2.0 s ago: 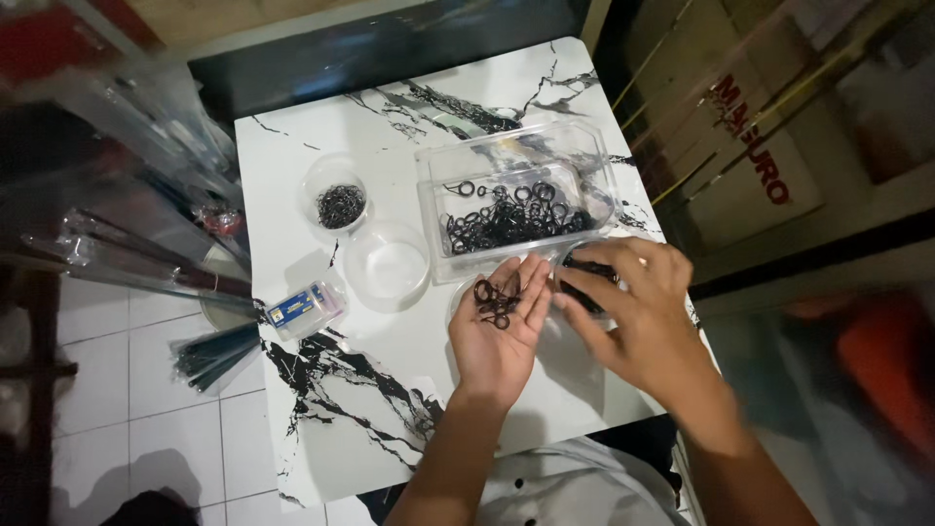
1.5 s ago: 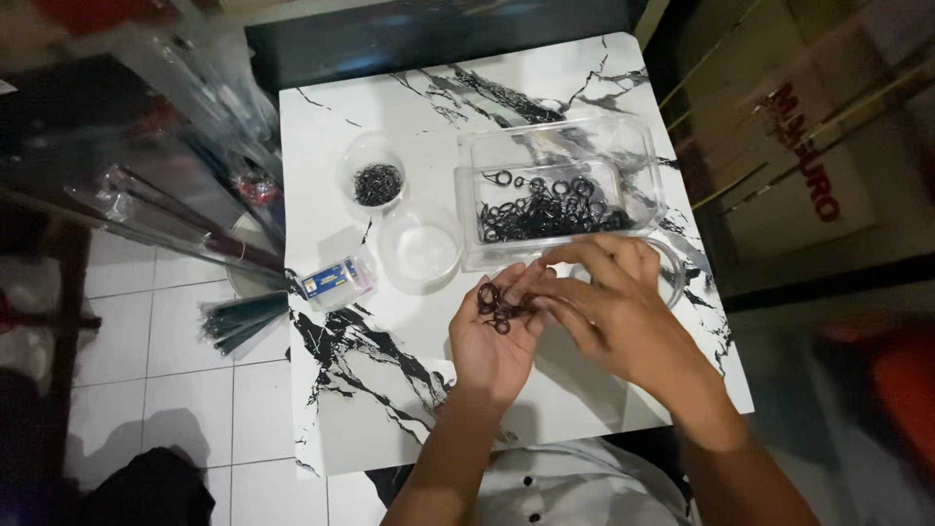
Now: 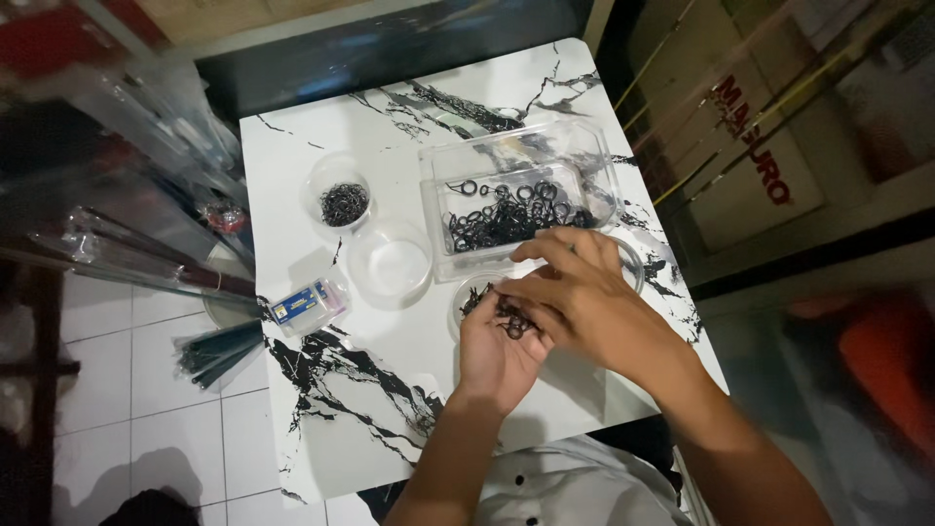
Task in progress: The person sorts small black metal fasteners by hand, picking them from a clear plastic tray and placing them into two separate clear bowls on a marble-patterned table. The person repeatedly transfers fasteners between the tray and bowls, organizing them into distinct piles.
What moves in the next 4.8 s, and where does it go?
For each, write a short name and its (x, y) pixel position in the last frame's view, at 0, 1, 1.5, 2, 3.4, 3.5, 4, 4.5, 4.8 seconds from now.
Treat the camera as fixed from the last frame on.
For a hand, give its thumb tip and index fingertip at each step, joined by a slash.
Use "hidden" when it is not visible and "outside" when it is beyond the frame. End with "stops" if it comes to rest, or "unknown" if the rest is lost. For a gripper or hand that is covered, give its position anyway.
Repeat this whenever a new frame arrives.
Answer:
small handful of black ring fasteners: (511, 317) (510, 312) (509, 319) (476, 336) (437, 355) stops
left hand: (505, 283)/(525, 272) (504, 276)/(538, 261) (498, 282)/(534, 266) (459, 290)/(499, 269) (447, 325)/(442, 288) (447, 324)/(439, 286) (451, 325)/(445, 286) (416, 317)/(448, 283) (391, 314)/(444, 283)
right hand: (517, 307)/(498, 290) (599, 282)/(610, 283) (546, 325)/(543, 318) (499, 340)/(491, 325) (472, 328)/(454, 312) (475, 327)/(455, 313) (473, 328)/(463, 303) (474, 333)/(469, 317) (467, 334)/(468, 326)

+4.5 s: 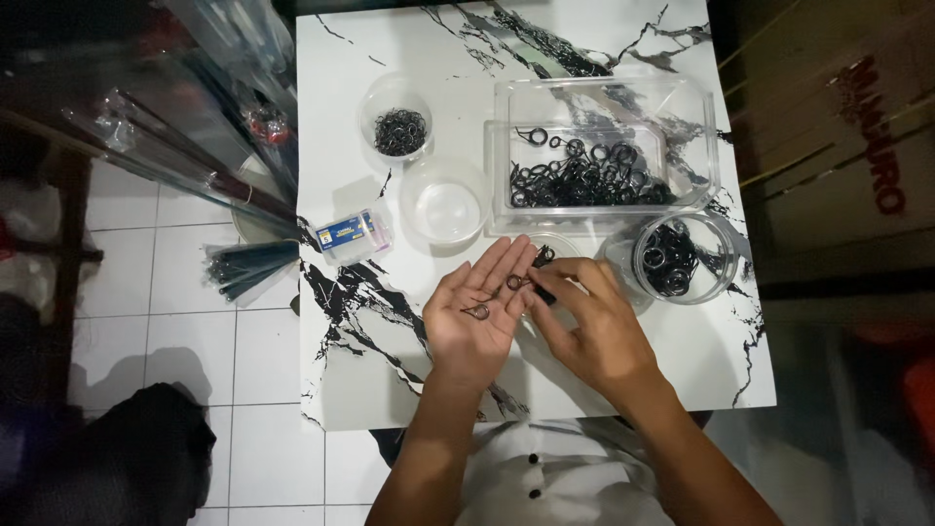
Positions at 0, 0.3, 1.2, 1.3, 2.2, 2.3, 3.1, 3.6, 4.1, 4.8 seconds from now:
left hand: (468, 269)/(505, 238) (443, 261)/(502, 237) (444, 255)/(512, 233) (447, 255)/(516, 234) (432, 256)/(515, 226) (441, 253)/(515, 225) (503, 183)/(531, 160) (529, 142)/(540, 123) (524, 136)/(531, 122) (525, 135)/(534, 123)
right hand: (532, 297)/(531, 280) (525, 297)/(527, 288) (531, 297)/(530, 273) (504, 320)/(500, 296) (535, 298)/(534, 283) (539, 306)/(537, 288) (598, 173)/(591, 144) (538, 209)/(512, 167) (537, 219)/(502, 187) (538, 210)/(520, 208)

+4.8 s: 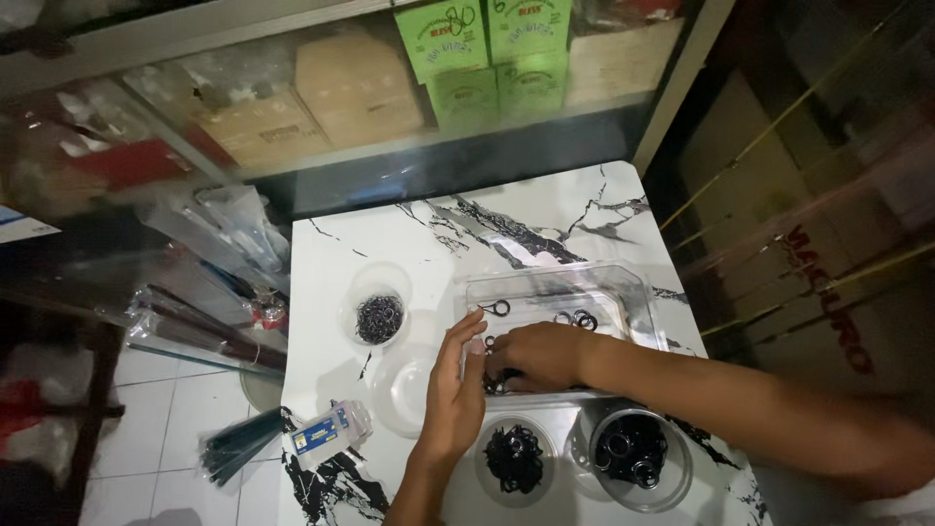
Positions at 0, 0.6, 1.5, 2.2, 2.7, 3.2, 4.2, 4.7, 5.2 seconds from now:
large handful of black ring fasteners: (501, 374) (506, 372) (535, 326) (525, 369) (519, 373) (515, 389) (546, 479) (555, 489) (550, 495)
left hand: (475, 342)/(487, 322) (471, 343)/(485, 321) (455, 337)/(473, 316) (507, 334)/(514, 350) (499, 329)/(515, 335) (491, 356)/(516, 348) (532, 438)/(567, 435) (546, 445)/(581, 443) (540, 452)/(574, 452)
right hand: (509, 386)/(493, 383) (508, 377)/(491, 387) (517, 336)/(509, 326) (517, 390)/(505, 371) (537, 373)/(513, 365) (550, 397)/(517, 387) (644, 481)/(622, 464) (615, 497)/(609, 486) (610, 510)/(601, 487)

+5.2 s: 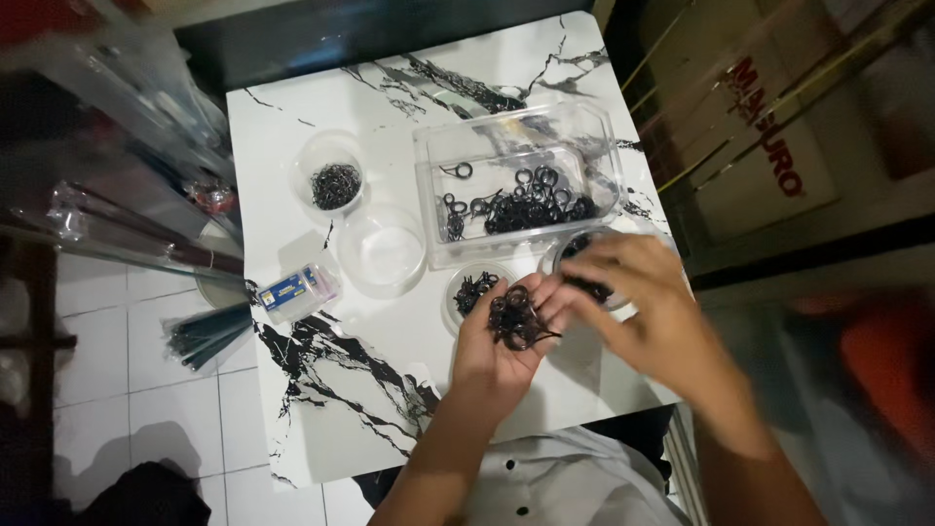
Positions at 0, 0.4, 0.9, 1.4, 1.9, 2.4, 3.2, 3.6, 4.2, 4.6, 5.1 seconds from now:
large handful of black ring fasteners: (516, 319) (491, 317) (494, 317) (494, 316) (443, 326) (411, 350) (468, 317) (494, 311) (474, 314) (453, 325) (431, 331)
left hand: (505, 282)/(537, 281) (478, 288)/(508, 281) (481, 284)/(513, 280) (480, 284)/(512, 280) (421, 299)/(457, 284) (381, 328)/(415, 306) (449, 290)/(479, 276) (475, 283)/(508, 273) (455, 288)/(488, 277) (429, 299)/(463, 280) (405, 304)/(442, 286)
right hand: (569, 302)/(562, 280) (581, 289)/(593, 277) (590, 285)/(593, 277) (589, 280)/(591, 272) (521, 328)/(525, 305) (446, 359)/(437, 346) (597, 281)/(602, 289) (601, 278)/(605, 267) (532, 337)/(518, 327) (475, 331)/(471, 319) (467, 321)/(460, 311)

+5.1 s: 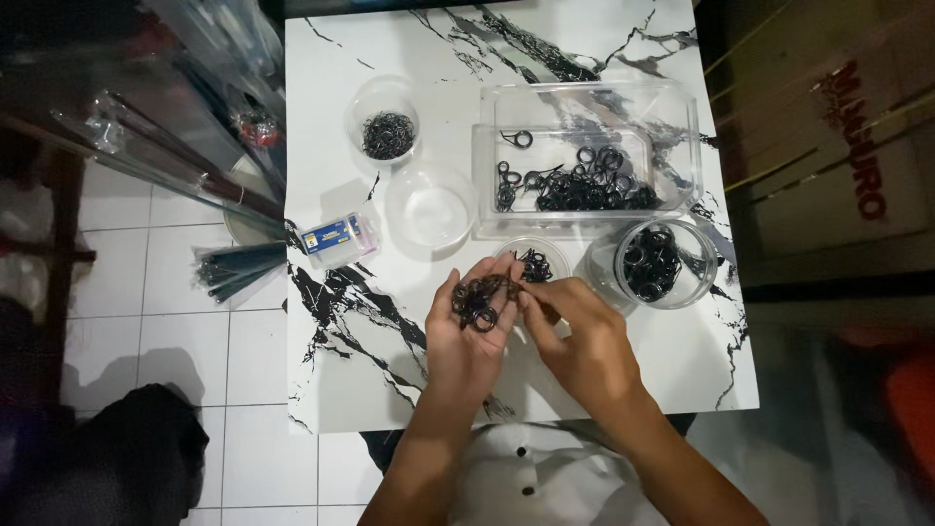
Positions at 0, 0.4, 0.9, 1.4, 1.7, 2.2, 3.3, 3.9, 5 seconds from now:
large handful of black ring fasteners: (476, 302) (466, 302) (527, 296) (517, 304) (461, 312) (477, 315) (487, 308) (501, 304) (547, 297)
left hand: (454, 271)/(493, 258) (444, 272)/(480, 262) (509, 258)/(547, 256) (500, 269)/(540, 262) (440, 277)/(479, 264) (455, 280)/(495, 270) (471, 270)/(511, 259) (481, 269)/(512, 259) (533, 264)/(567, 256)
right hand: (525, 297)/(519, 287) (545, 290)/(540, 283) (699, 286)/(704, 280) (567, 307)/(578, 296) (534, 300)/(539, 298) (508, 304)/(498, 297) (505, 317)/(504, 300) (525, 300)/(522, 302) (633, 296)/(642, 290)

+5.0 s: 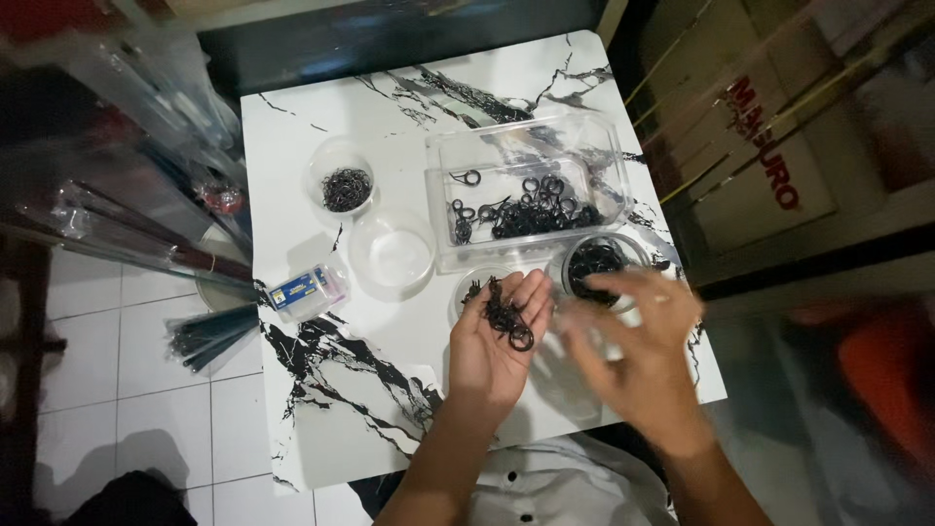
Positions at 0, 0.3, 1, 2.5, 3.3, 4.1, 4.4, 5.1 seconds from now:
large handful of black ring fasteners: (507, 317) (506, 310) (507, 305) (451, 332) (461, 332) (459, 328) (460, 330) (449, 330)
left hand: (490, 288)/(520, 276) (490, 283)/(521, 270) (496, 281)/(528, 268) (428, 312)/(455, 295) (441, 304)/(467, 294) (441, 303)/(466, 289) (437, 308)/(464, 295) (430, 307)/(460, 286)
right hand: (576, 303)/(582, 297) (528, 352)/(526, 322) (618, 266)/(619, 256) (473, 320)/(455, 309) (488, 328)/(461, 307) (460, 331)/(454, 311) (458, 320)/(458, 313) (486, 312)/(486, 298)

